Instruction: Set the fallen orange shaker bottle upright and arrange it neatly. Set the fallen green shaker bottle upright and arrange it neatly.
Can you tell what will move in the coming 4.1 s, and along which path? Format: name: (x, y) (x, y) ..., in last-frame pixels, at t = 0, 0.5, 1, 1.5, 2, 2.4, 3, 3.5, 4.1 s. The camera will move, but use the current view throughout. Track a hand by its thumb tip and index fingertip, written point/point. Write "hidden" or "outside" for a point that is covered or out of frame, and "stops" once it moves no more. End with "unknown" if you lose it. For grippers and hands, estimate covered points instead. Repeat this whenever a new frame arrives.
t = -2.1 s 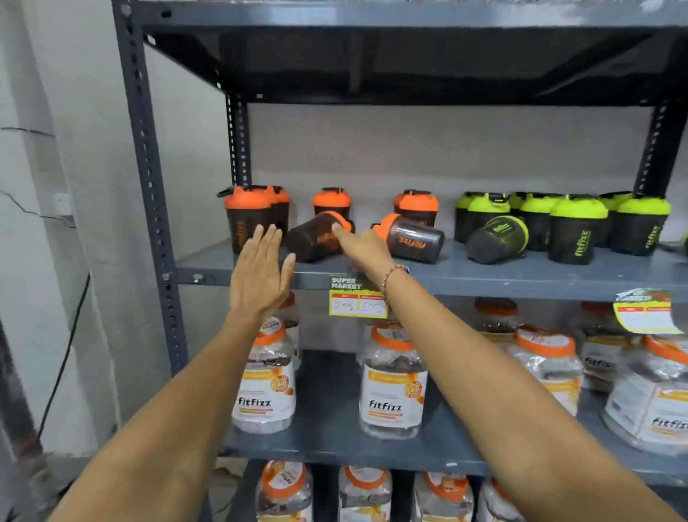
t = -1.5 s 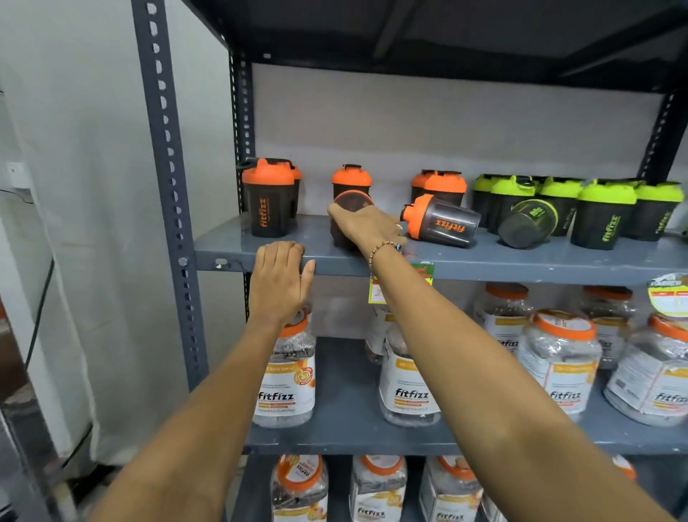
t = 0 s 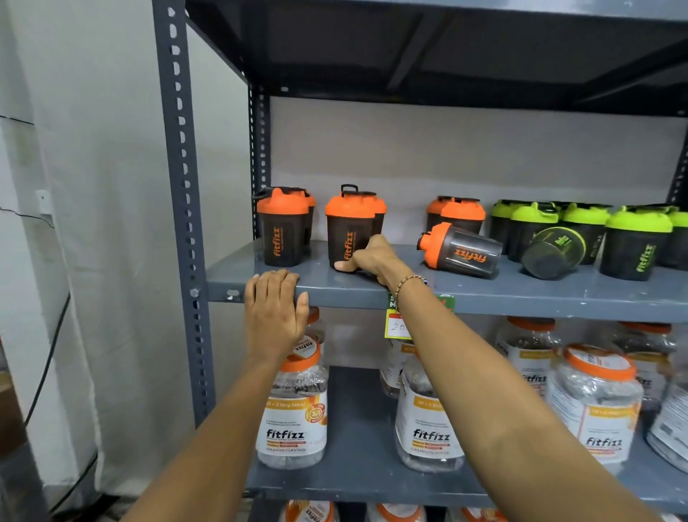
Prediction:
black shaker bottle with orange lid: (462, 251) (471, 252) (449, 246) (452, 253) (460, 231) (451, 236) stops
black shaker bottle with green lid: (554, 252) (554, 252) (554, 252) (554, 252) (554, 252) (554, 252) (554, 253) (557, 250) (575, 260)
left hand: (301, 291)/(290, 279) (346, 294)/(343, 283) (412, 294)/(399, 283) (419, 300)/(405, 287) (422, 301)/(407, 285) (422, 301)/(407, 287) (511, 297)/(496, 292) (535, 306)/(517, 293) (536, 308)/(516, 294)
right hand: (333, 269)/(350, 254) (401, 255)/(405, 242) (485, 259)/(494, 232) (473, 269)/(476, 250) (449, 267)/(453, 252) (443, 273)/(453, 258) (597, 249)/(595, 267) (564, 230)/(568, 261) (592, 242)/(589, 261)

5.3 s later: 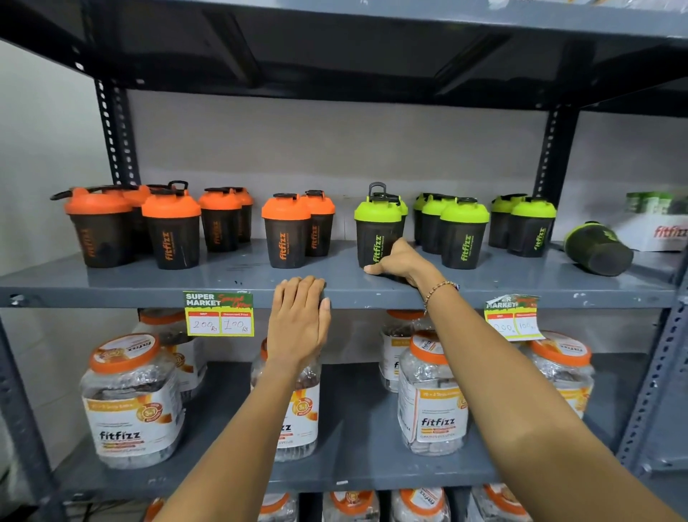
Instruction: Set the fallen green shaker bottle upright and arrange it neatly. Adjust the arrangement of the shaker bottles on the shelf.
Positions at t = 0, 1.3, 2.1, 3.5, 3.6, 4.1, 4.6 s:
black shaker bottle with green lid: (598, 249) (565, 247) (510, 232) (532, 234) (533, 233) (536, 234) (546, 234)
left hand: (324, 298)/(318, 288) (498, 299)/(470, 288) (500, 302)/(474, 288) (477, 259)/(444, 246) (477, 259)/(444, 247) (479, 258)/(445, 249) (417, 238)/(408, 248)
right hand: (363, 271)/(386, 253) (601, 236)/(602, 253) (537, 265)/(541, 257) (547, 263)/(575, 252) (547, 262)/(575, 252) (549, 262)/(576, 251) (503, 252)/(502, 249)

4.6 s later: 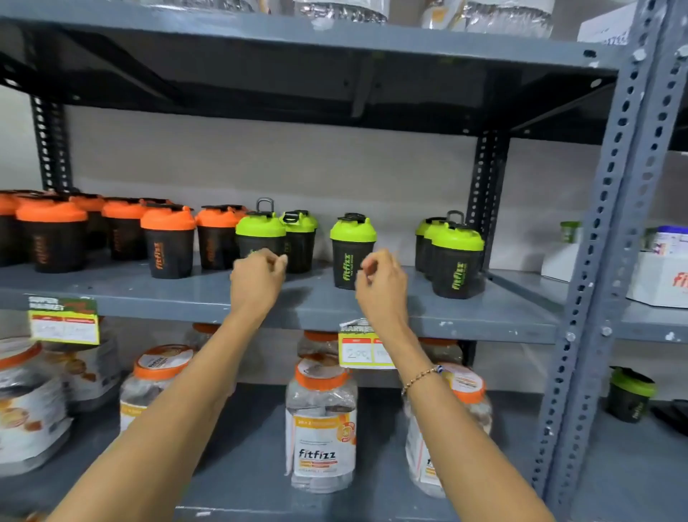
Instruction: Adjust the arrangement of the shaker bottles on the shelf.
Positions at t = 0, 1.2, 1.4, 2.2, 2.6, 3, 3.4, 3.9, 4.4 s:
black shaker bottle with orange lid: (55, 237) (55, 237) (55, 237) (55, 237) (55, 237) (60, 234) (71, 231) (73, 230) (63, 229)
black shaker bottle with orange lid: (170, 242) (184, 236) (190, 241) (195, 244) stops
black shaker bottle with green lid: (261, 239) (282, 246) stops
black shaker bottle with orange lid: (5, 230) (5, 230) (5, 230) (5, 230) (5, 230) outside outside outside outside
left hand: (281, 253)/(277, 264) (192, 269)/(162, 252) (198, 271)/(171, 259) (143, 258)/(133, 252) outside (8, 266)/outside outside outside (66, 260)/(36, 238)
right hand: (365, 273)/(365, 269) (259, 274)/(305, 259) (260, 277)/(307, 262) (226, 256)/(229, 247) (47, 258)/(84, 246) (8, 266)/(86, 246) (36, 261)/(93, 247) (47, 263)/(102, 247) (126, 261)/(183, 254)

